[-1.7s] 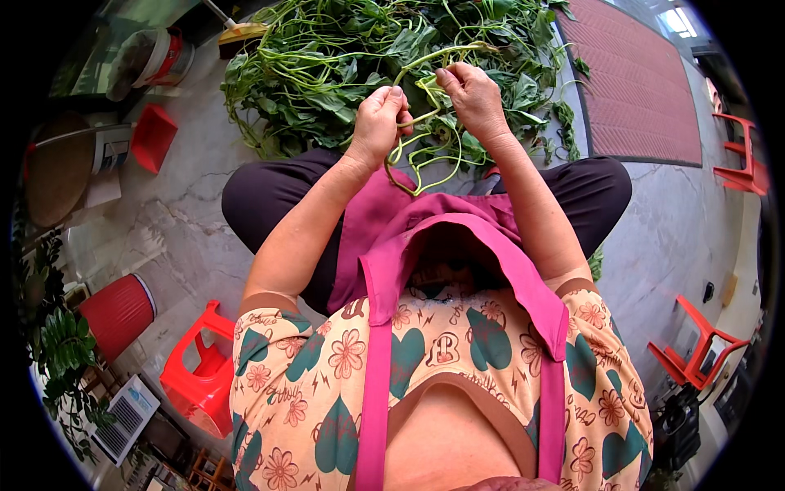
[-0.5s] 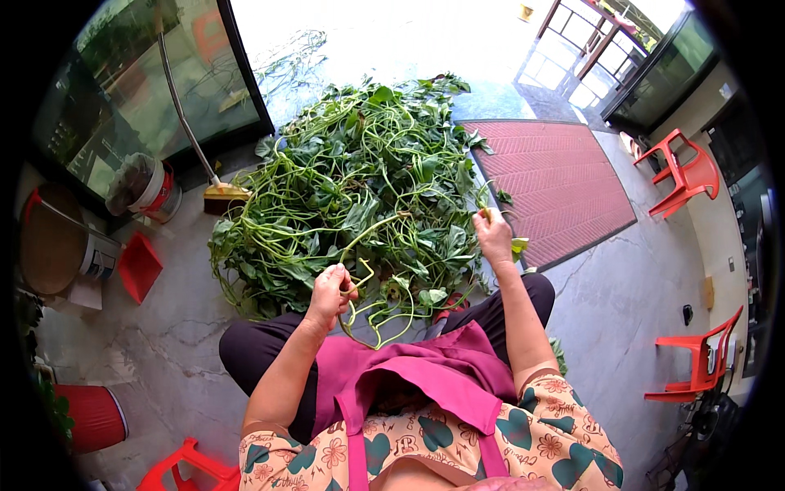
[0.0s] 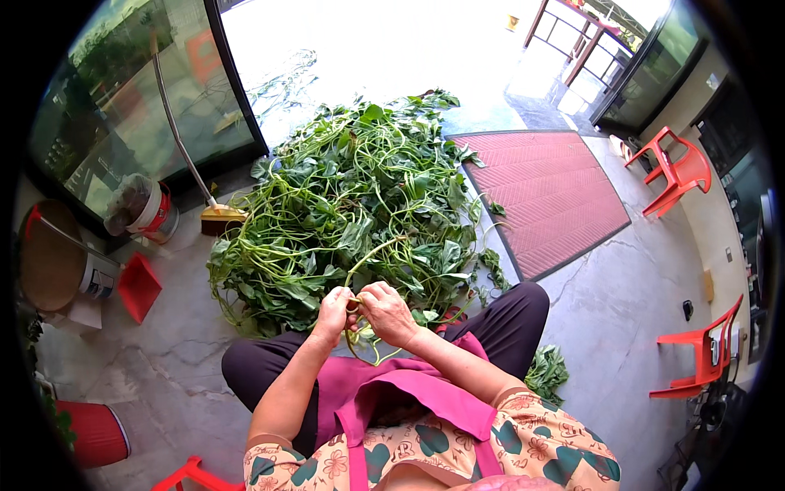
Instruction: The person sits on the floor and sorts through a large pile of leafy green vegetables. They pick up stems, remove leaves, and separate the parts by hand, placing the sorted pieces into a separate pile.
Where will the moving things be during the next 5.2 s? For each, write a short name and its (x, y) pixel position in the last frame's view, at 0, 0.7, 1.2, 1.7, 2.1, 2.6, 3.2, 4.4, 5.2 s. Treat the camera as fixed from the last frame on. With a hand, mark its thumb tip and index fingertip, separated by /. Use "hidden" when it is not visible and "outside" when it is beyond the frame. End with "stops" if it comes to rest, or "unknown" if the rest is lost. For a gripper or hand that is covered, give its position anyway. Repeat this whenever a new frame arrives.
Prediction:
long green vine stem: (350, 285) (372, 275) (340, 280) (349, 280) (364, 282) (348, 286) (348, 294) (342, 298) (367, 301)
bunch of green leaf stalks: (358, 307) (387, 297) (474, 249) (359, 307) (410, 291) (394, 330) (414, 301) (371, 323) (426, 291)
left hand: (347, 288)/(352, 297) (367, 286)/(375, 287) (336, 277)/(347, 273) (337, 278)/(350, 283) (359, 283)/(359, 300) (347, 282)/(353, 290) (351, 298)/(345, 284) (336, 276)/(348, 285) (369, 293)/(373, 310)
right hand: (362, 307)/(362, 299) (382, 276)/(389, 277) (472, 238)/(469, 235) (357, 294)/(361, 292) (404, 256)/(410, 256) (360, 306)/(370, 304) (408, 288)/(412, 286) (366, 307)/(373, 307) (421, 252)/(430, 251)

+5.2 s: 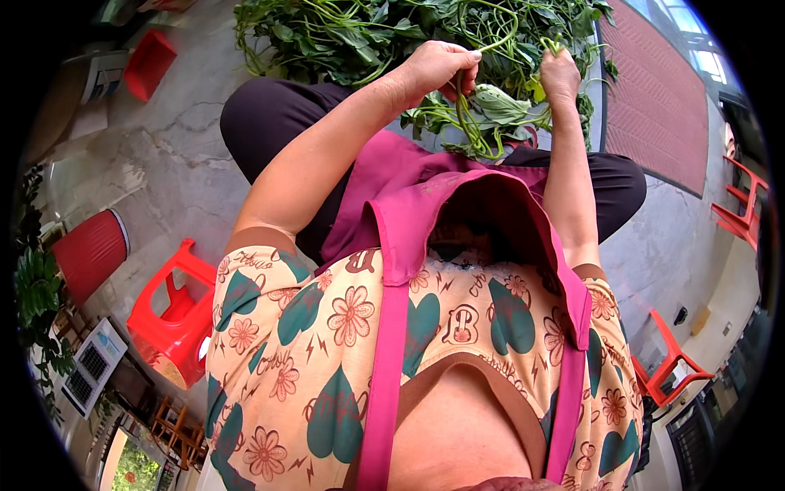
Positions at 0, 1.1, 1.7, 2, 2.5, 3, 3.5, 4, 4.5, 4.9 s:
long green vine stem: (466, 61) (456, 62) (423, 43) (436, 38) (462, 53) (447, 54) (452, 55) (456, 83) (460, 80) (480, 71)
bunch of green leaf stalks: (527, 92) (513, 85) (516, 91) (454, 92) (493, 88) (483, 93) (469, 94) (567, 101) (448, 107) (516, 83)
left hand: (475, 52)/(470, 75) (468, 88)/(467, 83) (452, 30)/(447, 39) (434, 7)/(446, 24) (472, 48)/(471, 63) (451, 29)/(456, 45) (459, 42)/(460, 53) (459, 33)/(469, 46) (434, 16)/(446, 21) (489, 77)/(482, 87)
right hand: (542, 46)/(551, 53) (496, 93)/(487, 82) (510, 69)/(520, 62) (449, 74)/(465, 65) (500, 43)/(509, 42) (489, 53)/(477, 54) (473, 69)/(476, 58) (568, 64)/(574, 71) (469, 66)/(449, 80) (502, 36)/(492, 47)

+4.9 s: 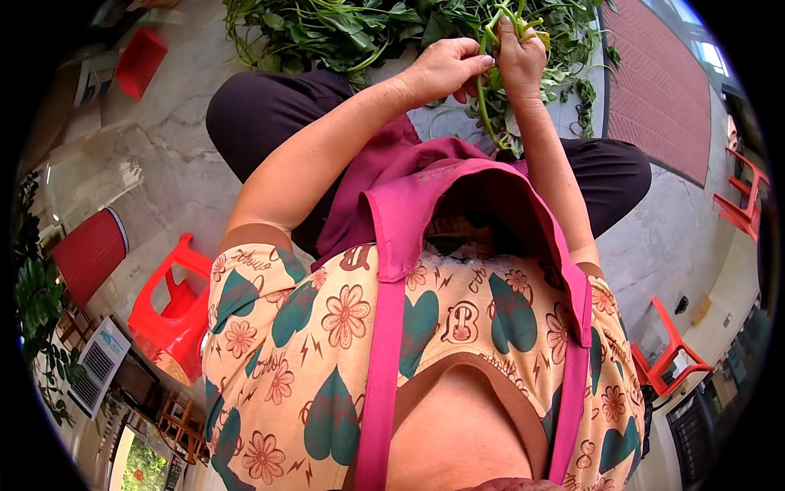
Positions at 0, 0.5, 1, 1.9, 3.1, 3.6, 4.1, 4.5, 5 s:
long green vine stem: (483, 55) (470, 49) (465, 58) (430, 58) (434, 61) (441, 66) (448, 66) (435, 55) (407, 42)
bunch of green leaf stalks: (521, 68) (522, 79) (507, 82) (485, 89) (464, 95) (468, 95) (528, 97) (457, 110) (451, 108)
left hand: (493, 61)/(486, 72) (476, 50)/(469, 66) (478, 54)/(469, 71) (440, 38)/(448, 49) (439, 58)/(447, 73) (455, 75)/(447, 71) (450, 75)/(447, 80) (443, 67)/(440, 62) (401, 42)/(415, 53)
right hand: (506, 19)/(496, 31) (499, 45)/(511, 39) (502, 45)/(508, 33) (477, 50)/(484, 43) (450, 49)/(459, 44) (452, 58)/(454, 53) (516, 58)/(523, 51) (451, 68)/(442, 72) (438, 88)/(442, 90)

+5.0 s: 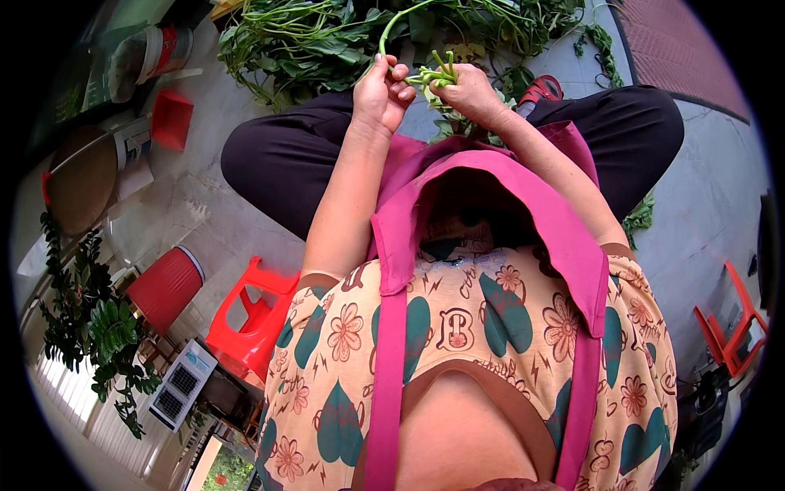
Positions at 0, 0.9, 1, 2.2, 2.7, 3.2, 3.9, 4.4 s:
long green vine stem: (383, 52) outside outside hidden (699, 188) hidden hidden hidden
bunch of green leaf stalks: (451, 101) (680, 229) (668, 230) (631, 209) (631, 209) hidden hidden hidden
left hand: (378, 54)/(394, 59) (369, 32)/(379, 47) (365, 29)/(375, 45) (288, 36)/(288, 22) (360, 24)/(367, 21) (352, 37)/(352, 33) (315, 56)/(311, 49) (341, 31)/(341, 26)
right hand: (428, 85)/(437, 86) (666, 176)/(671, 174) (656, 178)/(658, 175) unknown

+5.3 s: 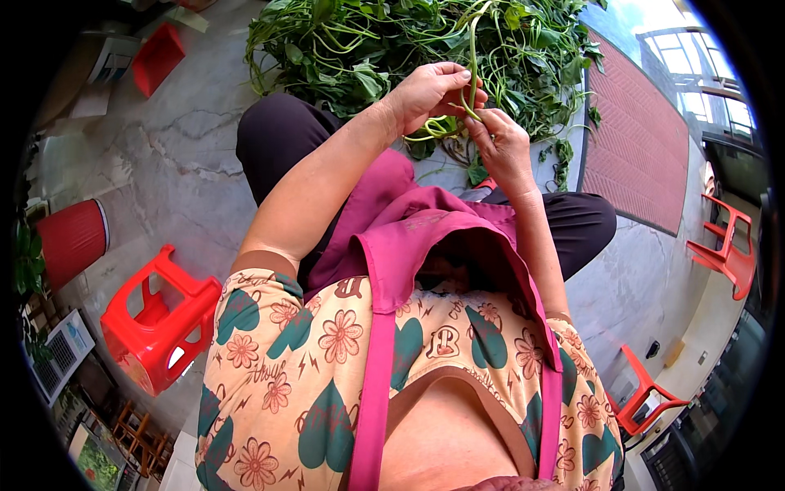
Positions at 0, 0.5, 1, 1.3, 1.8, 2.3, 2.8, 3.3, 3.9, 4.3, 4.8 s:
branching leafy vine: (472, 86) (474, 93) (479, 98) (489, 98) (470, 125) (466, 83) (485, 103) (432, 48) (453, 61) (421, 58) (416, 78)
small bunch of green leaf stalks: hidden hidden hidden hidden hidden (521, 117) (559, 122) (615, 172) (540, 87) (573, 136) (448, 120)
left hand: (466, 69)/(481, 82) (469, 83)/(489, 100) (475, 113)/(497, 98) (481, 119)/(502, 104) (467, 120)/(462, 123) (452, 75)/(450, 92) (480, 103)/(472, 113) (426, 46)/(431, 65) (442, 62)/(448, 81) (424, 57)/(431, 71) (417, 56)/(429, 64)
right hand: (469, 120)/(471, 118) (456, 133)/(470, 121) (485, 123)/(494, 125) (481, 123)/(495, 129) (580, 93)/(584, 105) (527, 121)/(513, 123) (558, 94)/(564, 95) (651, 154)/(648, 160) (547, 71)/(547, 68) (600, 118)/(595, 118) (448, 94)/(443, 89)

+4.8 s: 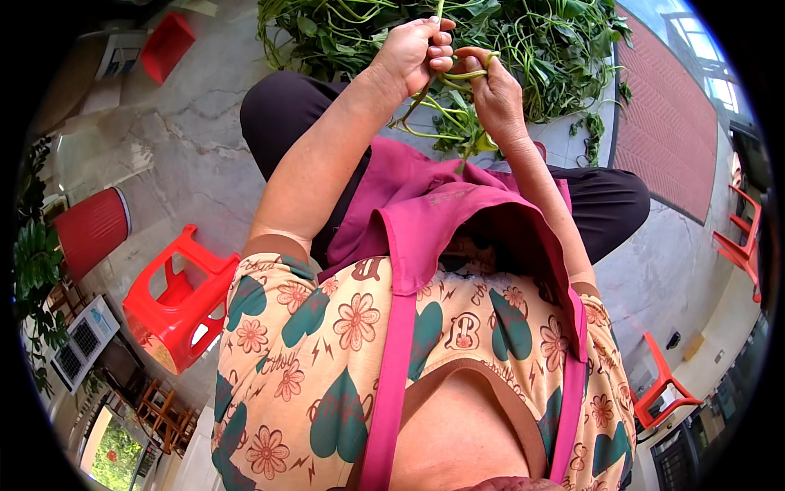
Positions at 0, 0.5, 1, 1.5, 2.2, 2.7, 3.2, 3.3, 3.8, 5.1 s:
branching leafy vine: (435, 43) (487, 56) (463, 73) (460, 67) (483, 87) (462, 93) (463, 77) (463, 76) (456, 85) (449, 79)
small bunch of green leaf stalks: (472, 86) (526, 73) (592, 104) (474, 91) (523, 88) (564, 143) (483, 109) (484, 107) (546, 124) (497, 99)
left hand: (435, 20)/(448, 28) (470, 28)/(484, 51) (472, 45)/(462, 71) (465, 35)/(480, 55) (488, 84)/(478, 92) (465, 83)/(461, 99) (468, 65)/(466, 67) (466, 70)/(466, 65) (469, 70)/(470, 55) (456, 55)/(455, 54)
right hand: (471, 59)/(465, 54) (515, 70)/(511, 55) (592, 86)/(598, 92) (463, 79)/(450, 86) (525, 77)/(526, 72) (568, 108)/(570, 110) (469, 94)/(470, 92) (473, 92)/(477, 86) (556, 93)/(556, 91) (503, 82)/(501, 70)

